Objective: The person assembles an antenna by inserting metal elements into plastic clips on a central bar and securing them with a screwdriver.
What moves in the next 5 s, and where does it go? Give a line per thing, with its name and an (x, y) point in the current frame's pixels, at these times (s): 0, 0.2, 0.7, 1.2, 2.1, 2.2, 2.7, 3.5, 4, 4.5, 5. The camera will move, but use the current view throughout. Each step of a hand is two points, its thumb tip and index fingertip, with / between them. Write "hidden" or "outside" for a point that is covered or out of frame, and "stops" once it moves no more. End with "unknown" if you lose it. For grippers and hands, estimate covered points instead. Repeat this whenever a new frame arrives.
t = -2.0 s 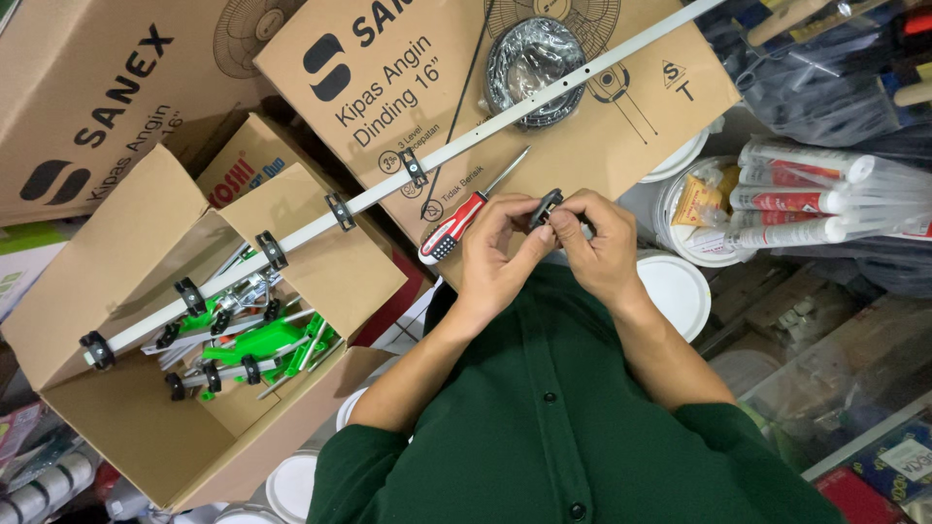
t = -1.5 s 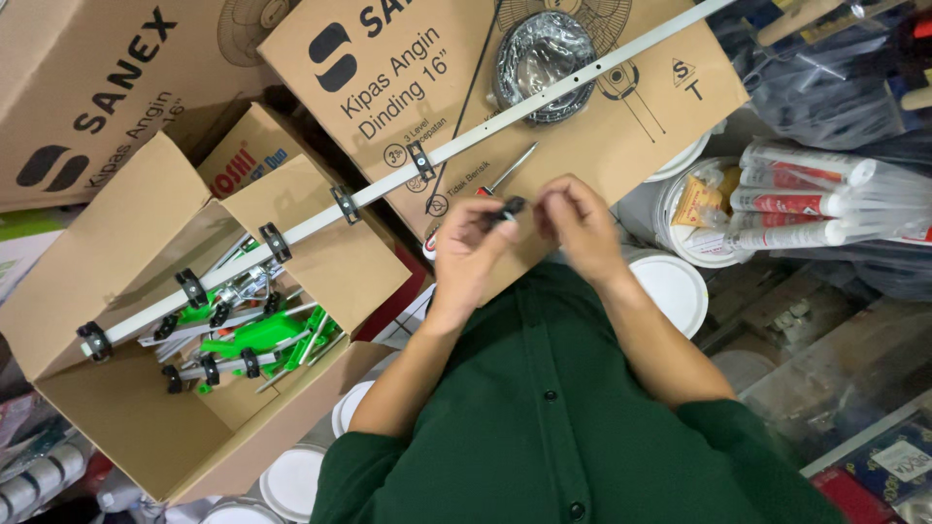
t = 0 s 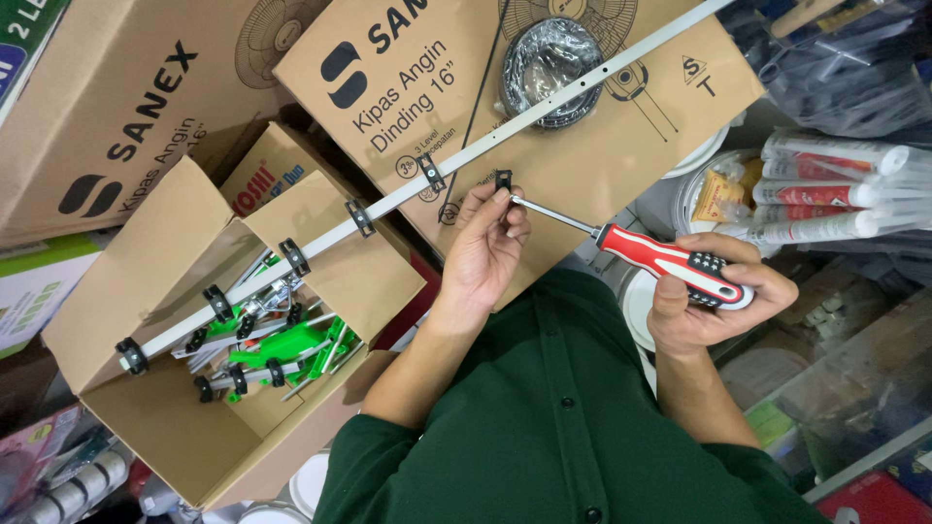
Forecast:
red and white flag-pattern screwdriver: (626, 245) (619, 241) (625, 237) (634, 241) (615, 236) (615, 236) (605, 232) (602, 229) (605, 228) (618, 223) (617, 221)
left hand: (499, 197)/(497, 188) (492, 192)/(488, 184) (492, 192)/(498, 182) (503, 195)/(503, 184) (500, 200)/(500, 190) (500, 201)/(500, 190) (498, 201)/(496, 190) (494, 194)/(495, 184) (498, 192)/(498, 182) (508, 195)/(512, 171) (507, 196)/(509, 173)
right hand: (661, 282)/(736, 270) (649, 281)/(721, 256) (654, 277)/(697, 252) (673, 276)/(704, 253) (664, 269)/(680, 237) (656, 272)/(684, 238) (647, 259)/(659, 237) (642, 273)/(664, 235) (656, 253)/(657, 231) (659, 262)/(677, 227) (657, 252)/(679, 224)

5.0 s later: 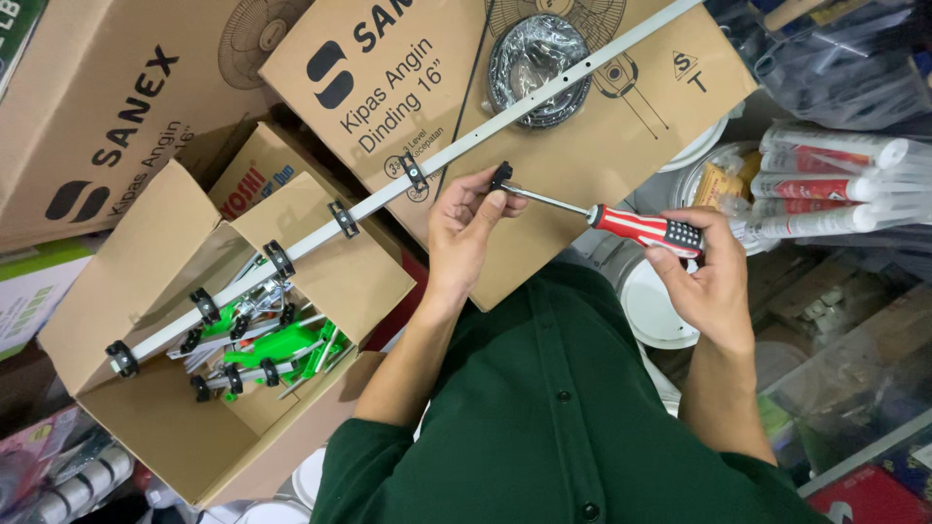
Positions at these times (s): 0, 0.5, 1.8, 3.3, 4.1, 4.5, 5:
red and white flag-pattern screwdriver: (609, 218) (610, 220) (534, 177) (597, 153) stops
black plastic clip: (501, 176) (502, 176) (511, 185) (497, 132) stops
long aluminium antenna bar with clips: (380, 195) (380, 195) (380, 195) (410, 191) stops
left hand: (499, 194)/(501, 171) (499, 196)/(500, 170) (502, 196)/(512, 188) (495, 155)/(493, 128) (493, 146)/(506, 131) (502, 134)/(508, 117) (496, 127)/(499, 100)
right hand: (650, 249)/(672, 220) (656, 244)/(673, 219) (570, 205)/(575, 172) (513, 147)/(507, 122) (505, 150)/(497, 124) stops

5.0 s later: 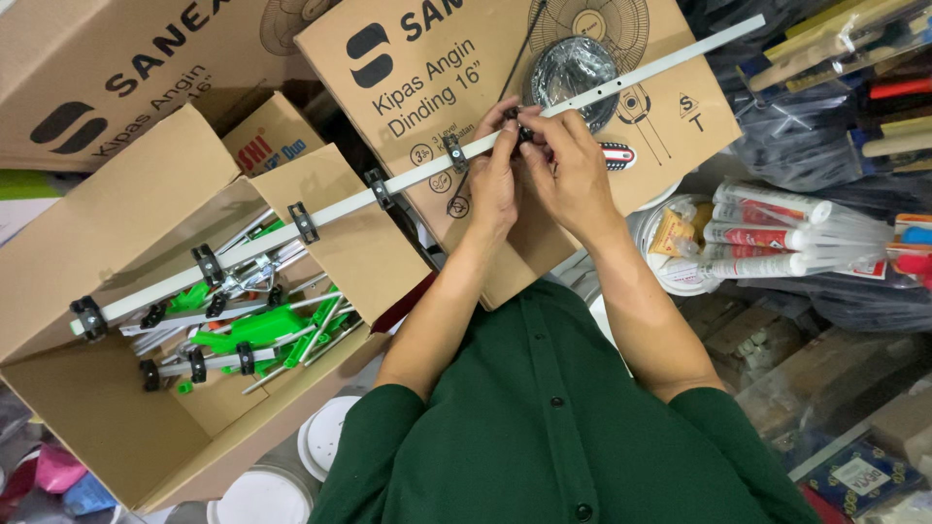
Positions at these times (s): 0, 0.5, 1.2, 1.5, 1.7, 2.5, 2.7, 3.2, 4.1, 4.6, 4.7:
red and white flag-pattern screwdriver: (613, 156) (561, 156) (656, 143) (627, 155) (610, 165) (589, 157) (570, 147) (560, 144) (559, 151) (565, 148) (567, 149)
black plastic clip: (517, 124) (517, 131) (516, 173) (513, 181) stops
long aluminium antenna bar with clips: (418, 173) (416, 175) (414, 200) (409, 211) stops
left hand: (510, 124)/(513, 100) (509, 127)/(512, 103) (508, 165)/(512, 142) (503, 178)/(511, 155) (507, 180)/(515, 158) (509, 181)/(517, 161) (508, 182)/(515, 164) (510, 181)/(517, 162) (507, 181)/(512, 162) (506, 183)/(509, 155) (508, 184)/(512, 154)
right hand: (524, 149)/(524, 117) (594, 184)/(608, 144) (723, 170)/(798, 107) (686, 166)/(748, 100) (664, 182)/(723, 114) (613, 160)/(668, 104) (584, 136)/(627, 82) (566, 114)/(588, 77) (566, 145)/(588, 96) (585, 141)/(613, 81) (580, 145)/(601, 91)

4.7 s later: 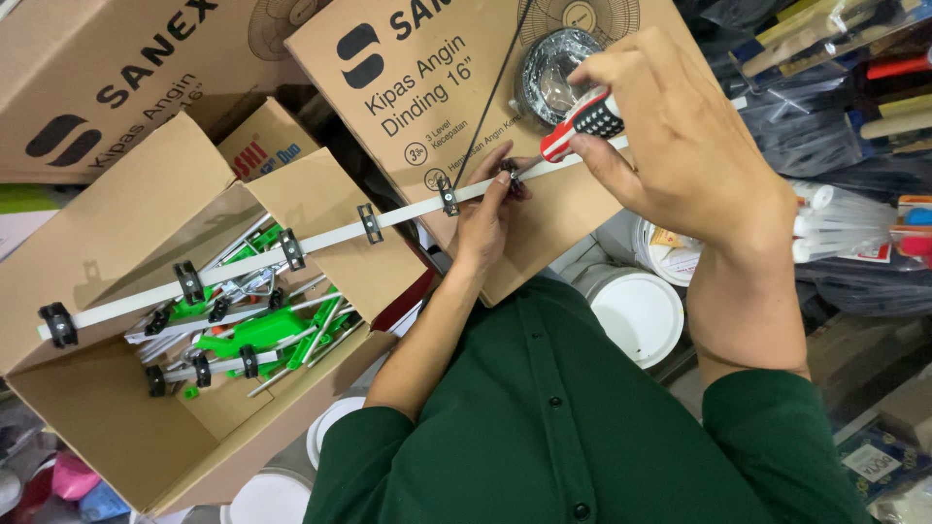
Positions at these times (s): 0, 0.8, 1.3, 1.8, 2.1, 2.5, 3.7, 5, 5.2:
left hand: (504, 178)/(508, 147) (503, 172)/(509, 153) (506, 173)/(514, 155) (506, 173)/(512, 154) (506, 172)/(513, 153) (508, 176)/(511, 144) (509, 170)/(527, 163) stops
right hand: (574, 138)/(592, 81) (562, 155)/(597, 100) (576, 155)/(589, 103) (569, 143)/(606, 89) (561, 142)/(596, 88) (563, 138)/(600, 77) (584, 158)/(594, 93) (573, 139)/(614, 92) (573, 165)/(587, 104)

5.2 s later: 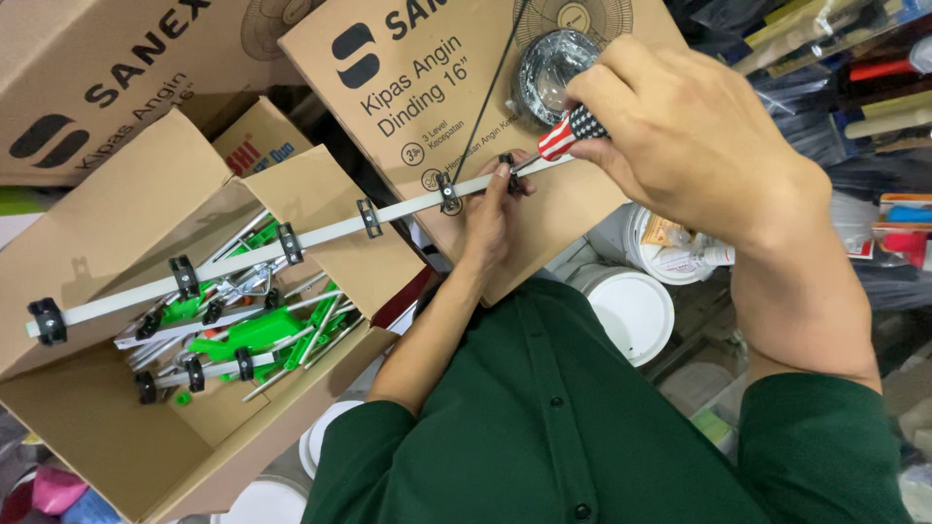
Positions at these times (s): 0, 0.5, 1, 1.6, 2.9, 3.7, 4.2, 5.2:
right hand: (569, 156)/(582, 95) (565, 146)/(606, 88) (572, 122)/(629, 88) (573, 132)/(625, 92) (572, 124)/(626, 85) (574, 149)/(577, 88) (554, 121)/(608, 77) (574, 140)/(599, 92)

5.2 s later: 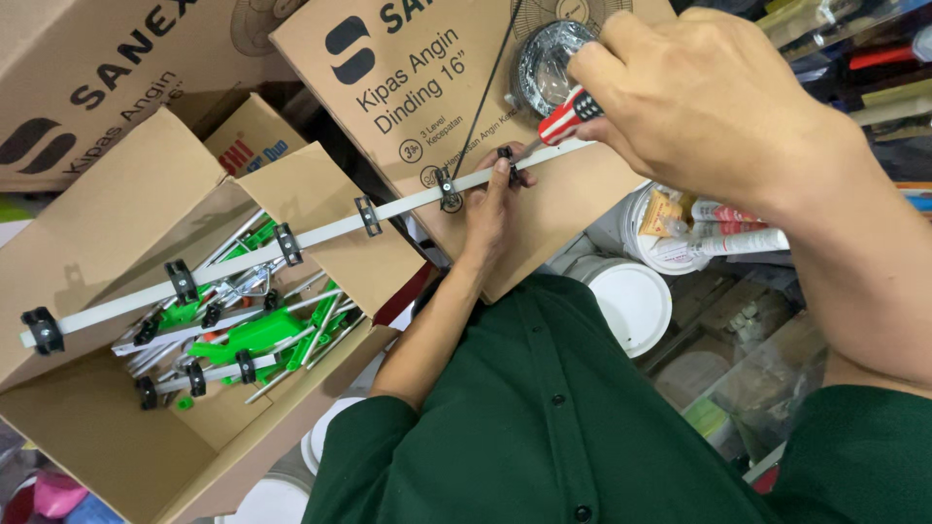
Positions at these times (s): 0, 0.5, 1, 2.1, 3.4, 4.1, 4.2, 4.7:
right hand: (587, 131)/(613, 81) (616, 111)/(601, 87) (607, 128)/(604, 58) (579, 127)/(615, 85) (625, 130)/(601, 83) (592, 136)/(620, 57) (620, 135)/(610, 65) (602, 139)/(595, 85)

